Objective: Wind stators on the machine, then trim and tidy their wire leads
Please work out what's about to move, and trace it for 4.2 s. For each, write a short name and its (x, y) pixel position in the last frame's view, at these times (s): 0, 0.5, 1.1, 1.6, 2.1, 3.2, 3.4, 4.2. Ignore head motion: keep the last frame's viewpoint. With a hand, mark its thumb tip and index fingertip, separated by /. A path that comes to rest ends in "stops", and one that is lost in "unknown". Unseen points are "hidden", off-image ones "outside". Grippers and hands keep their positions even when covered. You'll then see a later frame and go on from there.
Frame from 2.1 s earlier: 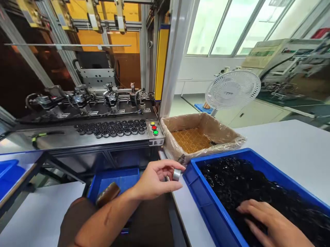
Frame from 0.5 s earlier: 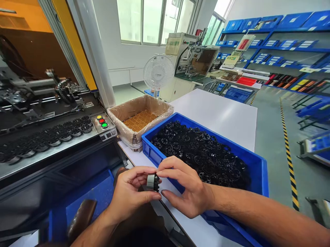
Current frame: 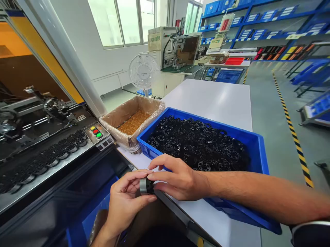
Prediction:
silver stator core: (143, 186) (145, 185) (144, 188) (143, 189) (145, 186) (134, 172) (139, 179) (146, 184)
black plastic stator end cap: (150, 186) (151, 185) (150, 188) (150, 191) (151, 186) (133, 175) (136, 182) hidden
black plastic stator end cap: hidden hidden hidden hidden hidden hidden (179, 147) (150, 183)
left hand: (157, 197)/(146, 175) (160, 199)/(148, 172) (159, 205)/(148, 174) (155, 202)/(147, 175) (157, 198)/(148, 173) (141, 174)/(139, 163) (147, 182)/(143, 166) (155, 198)/(149, 171)
right hand: (155, 185)/(149, 179) (157, 189)/(151, 178) (157, 196)/(150, 182) (155, 191)/(151, 181) (154, 192)/(151, 179) (180, 147)/(172, 146) (182, 150)/(176, 150) (152, 177)/(146, 176)

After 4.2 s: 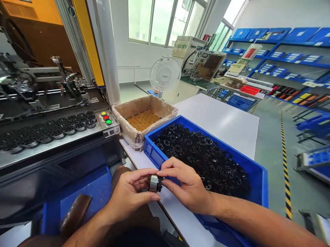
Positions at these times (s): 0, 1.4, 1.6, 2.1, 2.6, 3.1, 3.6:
silver stator core: (154, 183) (152, 185) (152, 186) (152, 187) (152, 188) (151, 183) (148, 165)
black plastic stator end cap: (160, 184) (158, 186) (158, 187) (158, 188) (158, 191) (157, 185) hidden
left hand: (161, 199)/(159, 171) (160, 200)/(158, 172) (160, 200)/(158, 172) (160, 203)/(158, 174) (161, 207)/(160, 175) (157, 193)/(157, 168) (150, 171)/(151, 160)
right hand: (163, 178)/(158, 176) (162, 192)/(159, 180) (163, 194)/(159, 180) (161, 194)/(158, 180) (162, 198)/(158, 183) (159, 192)/(156, 178) (167, 179)/(167, 158)

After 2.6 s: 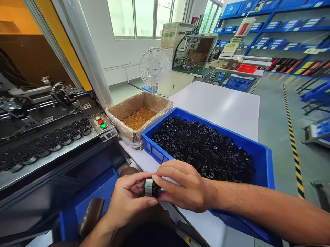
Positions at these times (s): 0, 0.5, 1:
silver stator core: (149, 187) (149, 182) (150, 163)
left hand: (160, 204)/(155, 173) (156, 191)/(154, 166) (152, 168)/(152, 157)
right hand: (159, 196)/(154, 182) (157, 190)/(153, 176) (163, 176)/(161, 154)

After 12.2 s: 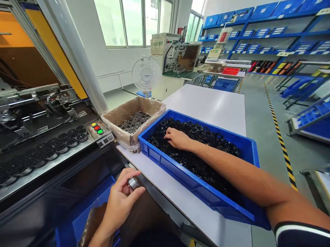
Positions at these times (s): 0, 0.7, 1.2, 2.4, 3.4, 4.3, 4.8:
silver stator core: (133, 184) (135, 180) (141, 185) (139, 188) (140, 190) (133, 185) outside
black plastic stator end cap: hidden hidden (146, 184) (145, 188) (145, 189) (136, 188) outside
left hand: (143, 184)/(140, 171) (142, 191)/(135, 170) (150, 196)/(142, 174) (150, 200)/(141, 174) (150, 202)/(143, 176) (128, 189)/(134, 173) outside
right hand: (169, 140)/(165, 139) (157, 151)/(155, 150) (148, 188)/(145, 187) (145, 191)/(142, 180) (147, 194)/(142, 179) (143, 192)/(138, 185) (136, 185)/(132, 178)

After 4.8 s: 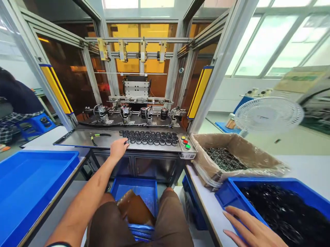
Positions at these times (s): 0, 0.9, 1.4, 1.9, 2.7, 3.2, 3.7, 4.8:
green and black wire cutters: (96, 138) (96, 138) (96, 138) (96, 138) (95, 139) (98, 132) (92, 106) (94, 108)
left hand: (127, 142)/(129, 139) (82, 133)/(81, 137) (84, 133)/(82, 138) (83, 138)/(83, 142) (50, 195)/(43, 205) (71, 151)/(66, 149) (100, 142)/(103, 144) (101, 147)/(101, 150)
right hand: (228, 229)/(220, 215) (183, 138)/(189, 132) (180, 137)/(188, 131) (117, 153)/(114, 142) (94, 142)/(98, 136) (94, 126)/(94, 133) (87, 101)/(89, 105) (90, 102)/(93, 106)

